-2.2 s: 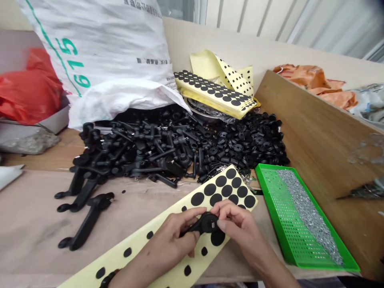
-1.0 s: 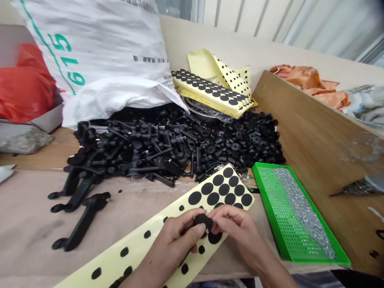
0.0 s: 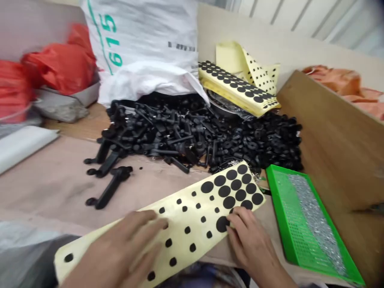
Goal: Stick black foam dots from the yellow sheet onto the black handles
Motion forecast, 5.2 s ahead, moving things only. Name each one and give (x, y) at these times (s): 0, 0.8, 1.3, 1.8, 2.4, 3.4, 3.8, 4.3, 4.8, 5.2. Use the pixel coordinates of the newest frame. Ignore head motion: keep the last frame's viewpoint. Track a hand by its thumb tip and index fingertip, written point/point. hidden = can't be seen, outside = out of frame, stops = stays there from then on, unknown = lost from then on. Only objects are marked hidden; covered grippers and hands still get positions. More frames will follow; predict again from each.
black plastic handle: (110, 188) (110, 188) (121, 185) (131, 182) (202, 215) (203, 216) (203, 216) (204, 215) (205, 212) (205, 209)
black foam dot: (223, 224) (222, 224) (222, 223) (222, 222) (223, 211) (220, 211) (219, 209) stops
yellow sheet of foam dots: (171, 228) (166, 221) (175, 215) stops
left hand: (150, 241)/(161, 224) (214, 236)/(221, 226) (136, 182)/(136, 167) (143, 180)/(145, 170) (207, 203)/(216, 198) (210, 206)/(216, 200) (213, 206)/(220, 207) (215, 207)/(219, 215) (220, 205)/(218, 211) (218, 203)/(216, 205)
right hand: (232, 227)/(226, 222) (233, 224)/(229, 232) unknown

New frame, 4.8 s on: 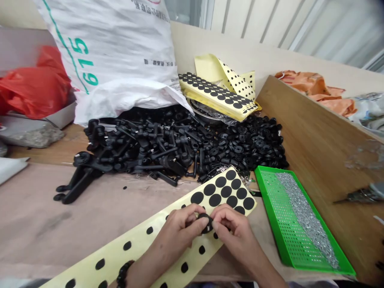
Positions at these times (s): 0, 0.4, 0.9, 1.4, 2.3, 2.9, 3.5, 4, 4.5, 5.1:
black plastic handle: hidden hidden hidden hidden hidden hidden (152, 188) (191, 205) (204, 219) (208, 222)
black plastic handle: (76, 178) (76, 178) (76, 178) (76, 178) (76, 178) (94, 180) (111, 182) (120, 185) stops
black foam dot: (222, 220) (222, 220) (222, 220) (222, 220) (230, 223) hidden hidden (250, 223) (247, 215) (239, 217)
right hand: (214, 222)/(216, 231) (229, 212)/(220, 207) (229, 229)/(219, 226) (234, 225)/(229, 222) (237, 226)/(234, 235) unknown

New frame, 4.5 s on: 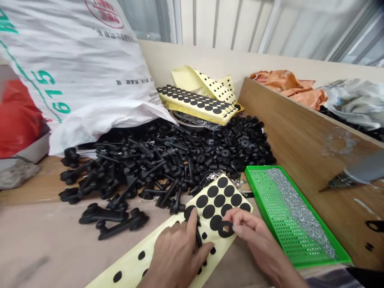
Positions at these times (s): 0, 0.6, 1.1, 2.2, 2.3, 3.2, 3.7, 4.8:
black plastic handle: (197, 234) (201, 236) (200, 238) (198, 241) (198, 242) hidden hidden hidden
black foam dot: (226, 229) (216, 234) (213, 233) (210, 238) (209, 239) hidden hidden hidden
left hand: (199, 236)/(194, 210) (200, 246)/(213, 224) (195, 250)/(213, 224) (207, 238)/(214, 227) (211, 239)/(217, 230) unknown
right hand: (234, 227)/(239, 234) (225, 232)/(229, 236) (221, 233)/(225, 237) (215, 237)/(221, 241) (215, 240)/(220, 245) (197, 268)/(184, 256) (223, 223)/(220, 225) (225, 222)/(222, 225)

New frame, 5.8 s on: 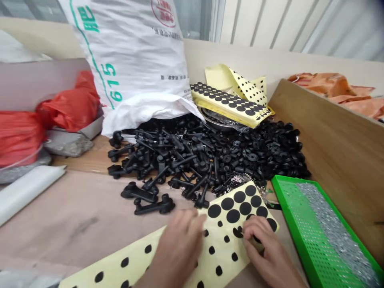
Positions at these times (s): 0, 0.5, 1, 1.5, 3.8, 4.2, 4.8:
black plastic handle: (154, 207) (164, 209) (221, 242) (221, 245) hidden hidden hidden
black foam dot: (240, 232) (246, 235) (245, 241) (237, 235) hidden hidden hidden
yellow sheet of foam dots: (180, 247) (180, 247) (180, 247) (180, 247) (189, 259) (177, 281) (184, 256)
left hand: (194, 231)/(204, 220) (175, 209)/(173, 193) (226, 230)/(231, 220) (224, 228)/(229, 220) unknown
right hand: (247, 237)/(249, 247) (254, 237)/(259, 245) (256, 240)/(260, 247) (247, 238)/(252, 243) (241, 223)/(238, 211) (238, 233)/(237, 226) (244, 233)/(237, 234)

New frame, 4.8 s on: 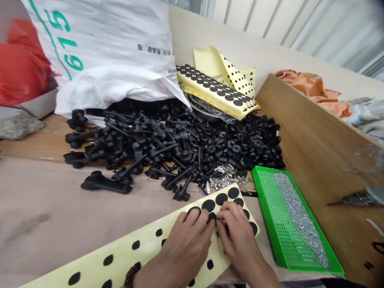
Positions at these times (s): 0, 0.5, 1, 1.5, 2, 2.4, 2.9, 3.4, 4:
black plastic handle: hidden hidden hidden (190, 186) (201, 178) (184, 152) (202, 230) (202, 233) (202, 234)
black foam dot: (212, 218) (213, 217) (210, 230) (214, 229) (233, 217) (243, 212) (228, 228) (221, 226) (219, 226)
yellow sheet of foam dots: (159, 250) (159, 251) (170, 242) stops
left hand: (207, 233)/(213, 226) (208, 235)/(213, 224) (187, 208)/(197, 204) (178, 198)/(193, 197) (198, 180)/(206, 177) (189, 147)/(186, 145) (214, 231)/(223, 216) (218, 220)/(225, 228) (212, 220)/(224, 225)
right hand: (224, 221)/(217, 222) (223, 217)/(219, 225) (224, 231)/(221, 237) (225, 228)/(225, 234) (239, 217)/(242, 223) (251, 213)/(250, 217) (237, 229)/(241, 232) (229, 225)/(235, 230) (226, 227)/(232, 233)

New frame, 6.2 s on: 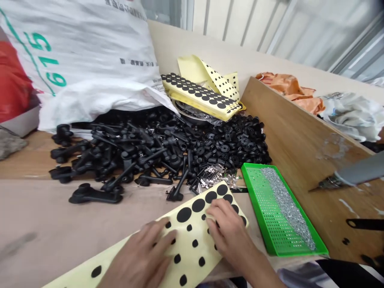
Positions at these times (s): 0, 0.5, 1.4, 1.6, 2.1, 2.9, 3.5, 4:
black plastic handle: (178, 187) (178, 187) (178, 187) (178, 187) (181, 195) (187, 212) (191, 220) (190, 220)
black foam dot: (184, 214) (184, 214) (188, 213) (185, 215) (184, 226) (212, 210) (202, 216) (200, 217)
yellow sheet of foam dots: (151, 257) (156, 257) (156, 257) (155, 259) (157, 250) stops
right hand: (212, 219)/(205, 219) (201, 213)/(193, 217) (202, 211)/(197, 218) (199, 214)/(197, 224) (199, 224)/(198, 230) (220, 211)/(223, 217) (211, 216)/(214, 222) (209, 217)/(213, 222)

